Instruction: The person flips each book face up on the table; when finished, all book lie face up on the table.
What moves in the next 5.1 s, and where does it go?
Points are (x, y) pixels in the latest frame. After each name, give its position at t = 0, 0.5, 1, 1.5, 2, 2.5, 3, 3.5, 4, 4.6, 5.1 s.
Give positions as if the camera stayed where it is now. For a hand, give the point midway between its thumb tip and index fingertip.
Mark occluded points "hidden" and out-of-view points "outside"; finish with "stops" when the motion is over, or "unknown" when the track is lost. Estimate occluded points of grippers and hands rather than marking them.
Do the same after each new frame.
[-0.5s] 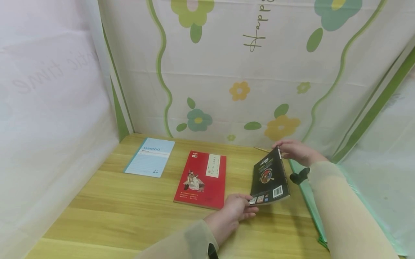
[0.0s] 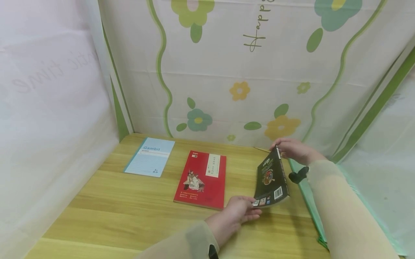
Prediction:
dark illustrated comic book: (271, 178) (271, 178) (266, 178) (261, 179) (262, 181) (264, 184) stops
left hand: (256, 205) (262, 209) (264, 210) (263, 211) (274, 218) (280, 221) (282, 220) (284, 215) (287, 215) stops
right hand: (275, 150) (275, 148) (274, 148) (272, 150) (267, 148) (261, 150) (256, 154) (254, 157) (250, 159) (249, 160) (248, 161)

